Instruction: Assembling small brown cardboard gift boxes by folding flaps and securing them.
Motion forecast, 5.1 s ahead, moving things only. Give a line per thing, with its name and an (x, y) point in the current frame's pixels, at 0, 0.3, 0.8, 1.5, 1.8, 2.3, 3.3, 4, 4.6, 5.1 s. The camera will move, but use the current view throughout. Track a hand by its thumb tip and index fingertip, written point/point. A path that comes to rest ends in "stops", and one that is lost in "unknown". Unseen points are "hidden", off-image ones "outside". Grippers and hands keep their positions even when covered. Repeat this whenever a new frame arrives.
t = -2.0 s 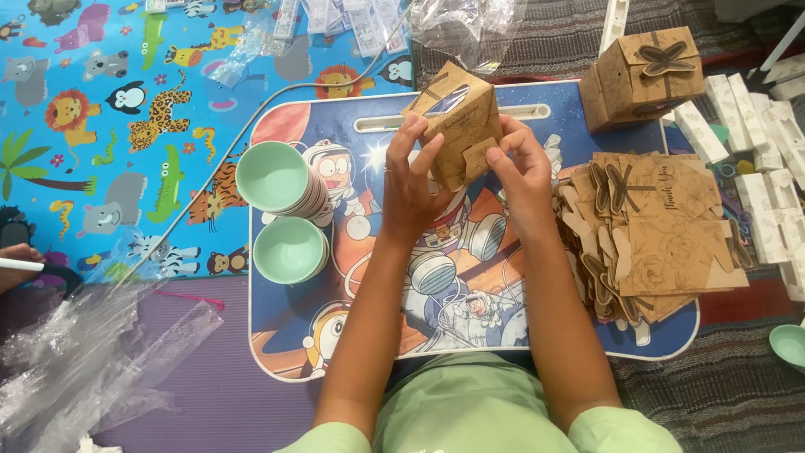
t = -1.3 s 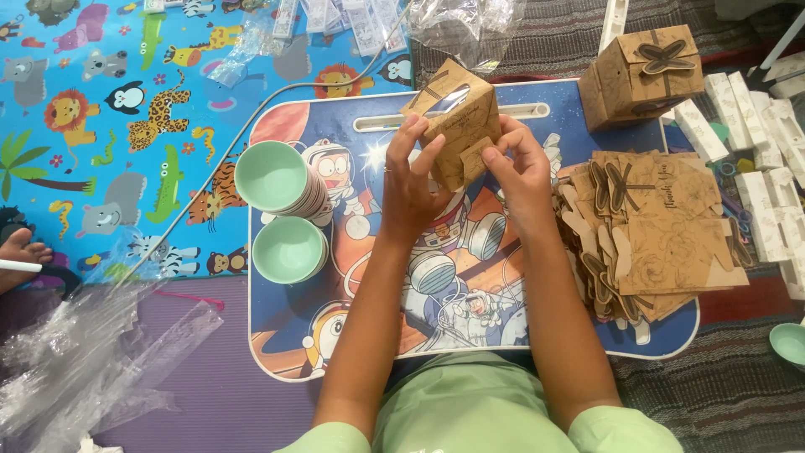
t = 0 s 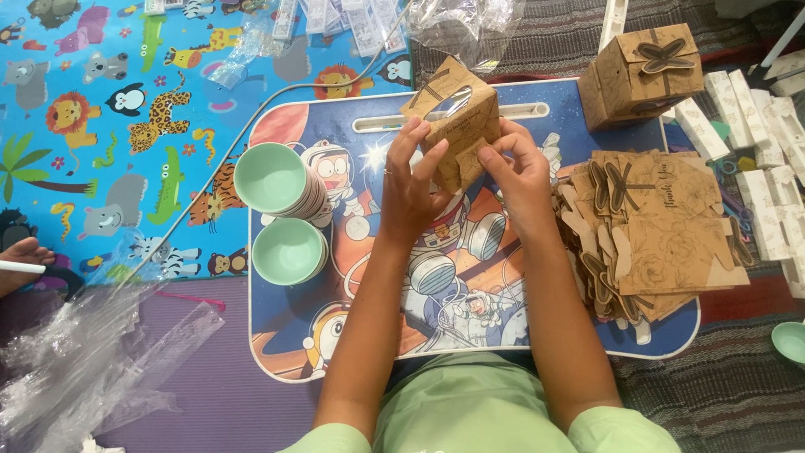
left hand: (455, 160)/(450, 143) (456, 160)/(449, 143) (450, 159)/(451, 143) (450, 159)/(453, 142) (448, 159)/(453, 143) (455, 159)/(431, 120) (473, 173)/(429, 119) stops
right hand: (478, 150)/(486, 162) (479, 148)/(486, 160) (479, 148)/(486, 159) (479, 148)/(486, 159) (476, 150)/(484, 163) (471, 152)/(476, 158) (478, 152)/(474, 150) (476, 150)/(478, 148) (470, 154)/(481, 122) (468, 155)/(480, 120)

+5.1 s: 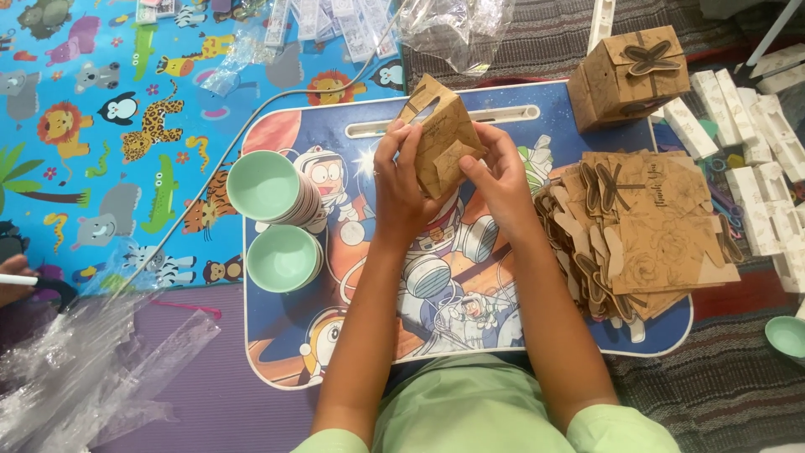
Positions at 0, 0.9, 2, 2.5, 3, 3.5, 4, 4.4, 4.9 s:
brown cardboard gift box: (440, 135) (442, 135) (446, 133) (444, 137) (434, 132) (431, 144) (432, 141) (453, 110) (490, 103)
left hand: (463, 173)/(419, 126) (469, 174)/(424, 128) (469, 177)/(424, 126) (451, 167)/(407, 116) (413, 156)/(385, 114) (393, 152)/(389, 118) (399, 149)/(396, 121) (414, 150)/(407, 125) (473, 173)/(449, 120)
right hand: (459, 159)/(471, 124) (458, 159)/(472, 127) (464, 152)/(478, 128) (485, 144)/(489, 126) (466, 155)/(468, 137) (469, 153)/(470, 136) (462, 160)/(467, 136) (462, 176)/(485, 127) (487, 178)/(527, 136)

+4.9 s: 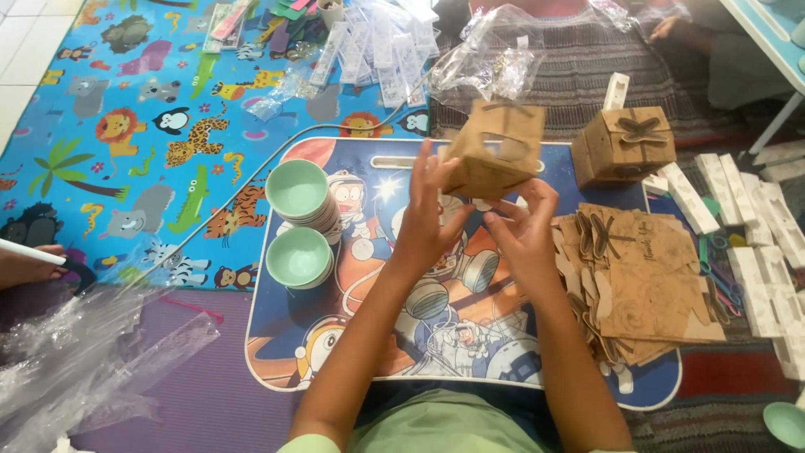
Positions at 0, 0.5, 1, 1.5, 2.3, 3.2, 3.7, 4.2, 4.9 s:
brown cardboard gift box: (494, 150) (485, 160) stops
left hand: (474, 208)/(458, 160) (462, 208)/(444, 179) (464, 212)/(444, 180) (455, 206)/(443, 181) (444, 203)/(441, 179) (450, 206)/(442, 181) (447, 205)/(441, 180) (441, 203)/(440, 180) (459, 212)/(443, 183)
right hand: (486, 213)/(524, 181) (482, 218)/(513, 190) (477, 215)/(513, 193) (491, 211)/(514, 193) (498, 213)/(511, 194) (500, 215)/(511, 195) (498, 214)/(511, 195) (503, 215)/(510, 192) (482, 212)/(510, 194)

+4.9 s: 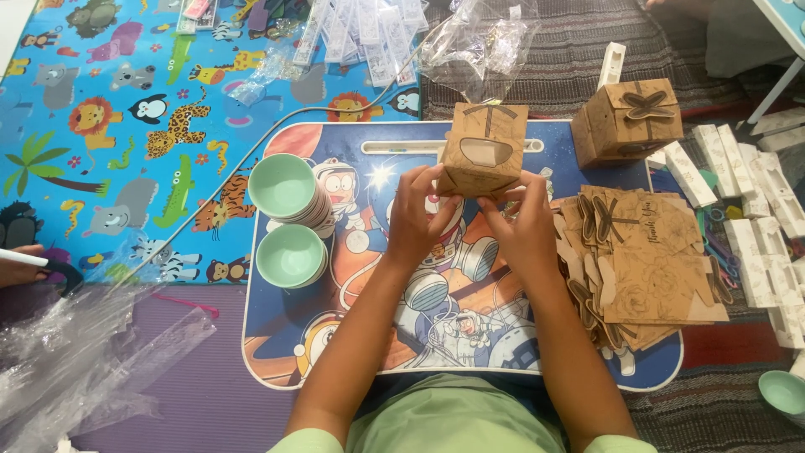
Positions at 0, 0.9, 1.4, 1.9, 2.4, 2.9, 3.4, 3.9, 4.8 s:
brown cardboard gift box: (483, 148) (484, 142) (472, 150) (462, 174) (460, 165) (488, 162) (499, 193) (503, 192) (491, 192)
left hand: (458, 198)/(440, 168) (450, 191)/(436, 167) (456, 201)/(433, 184) (469, 202)/(410, 169) (457, 194)/(421, 167) (476, 211)/(451, 170) (463, 204)/(460, 175) (470, 210)/(468, 182) (463, 204)/(454, 165)
right hand: (483, 198)/(512, 178) (492, 198)/(508, 179) (484, 206)/(503, 172) (514, 200)/(508, 165) (504, 194)/(491, 189) (467, 209)/(483, 185) (463, 208)/(479, 193) (463, 198)/(482, 195) (453, 213)/(477, 208)

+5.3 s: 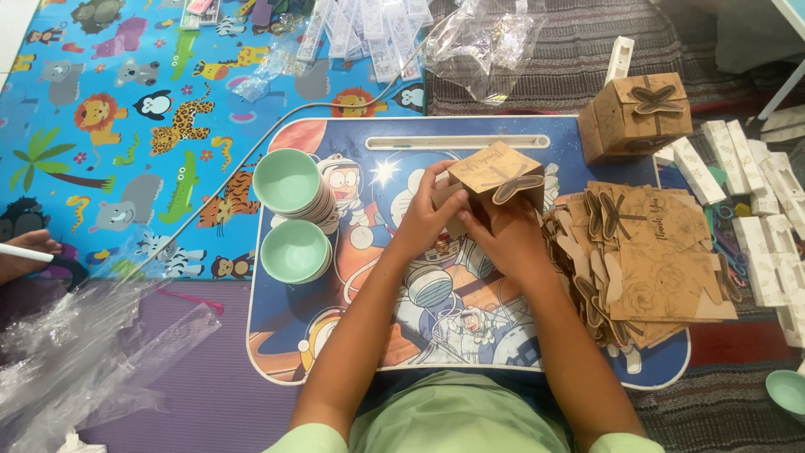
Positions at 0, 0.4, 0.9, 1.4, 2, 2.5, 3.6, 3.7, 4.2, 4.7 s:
brown cardboard gift box: (494, 185) (495, 184) (483, 175) (475, 180) (478, 196) (467, 192) stops
left hand: (464, 196)/(456, 162) (465, 194)/(455, 162) (445, 174)/(442, 156) (437, 172)/(441, 156) (431, 168)/(445, 157) (426, 163)/(444, 149) (431, 174)/(442, 147) stops
right hand: (455, 212)/(474, 198) (458, 213)/(476, 195) (498, 190)/(503, 163) (510, 190)/(525, 151) (535, 181)/(550, 169) (497, 189)/(509, 170) (492, 192)/(487, 185) (475, 200)/(480, 195) (456, 220)/(461, 204) (456, 220)/(459, 205)

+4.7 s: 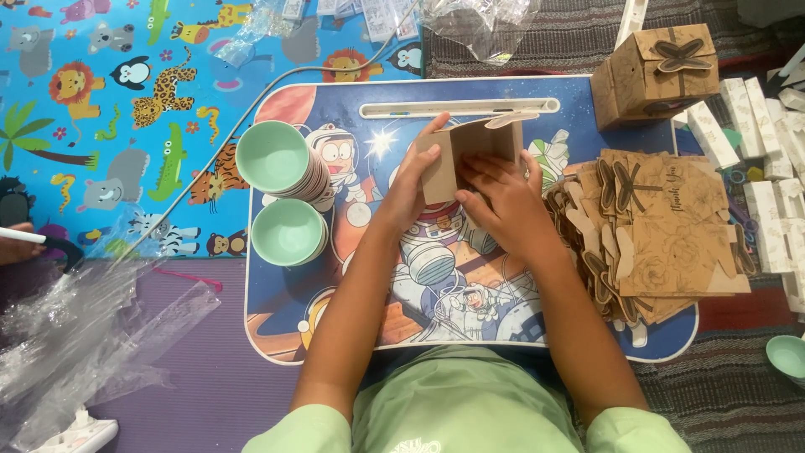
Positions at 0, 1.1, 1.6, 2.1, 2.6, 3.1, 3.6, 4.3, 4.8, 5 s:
brown cardboard gift box: (472, 159) (467, 154) (474, 126) (483, 133) (484, 136) (485, 138) (485, 133) (487, 127) stops
left hand: (433, 149)/(442, 116) (428, 139)/(433, 114) (397, 129)/(425, 115) (466, 170)/(433, 114) (461, 166)/(432, 117) (459, 163)/(434, 116) (456, 156)/(435, 115) (447, 144)/(435, 114) stops
right hand: (458, 194)/(461, 177) (456, 197)/(459, 182) (492, 168)/(485, 155) (516, 158)/(514, 126) (521, 158)/(518, 126) (512, 163)/(516, 133) (517, 176)/(532, 147) (294, 213)/(278, 182) (288, 185)/(278, 184) (284, 183)/(279, 184)

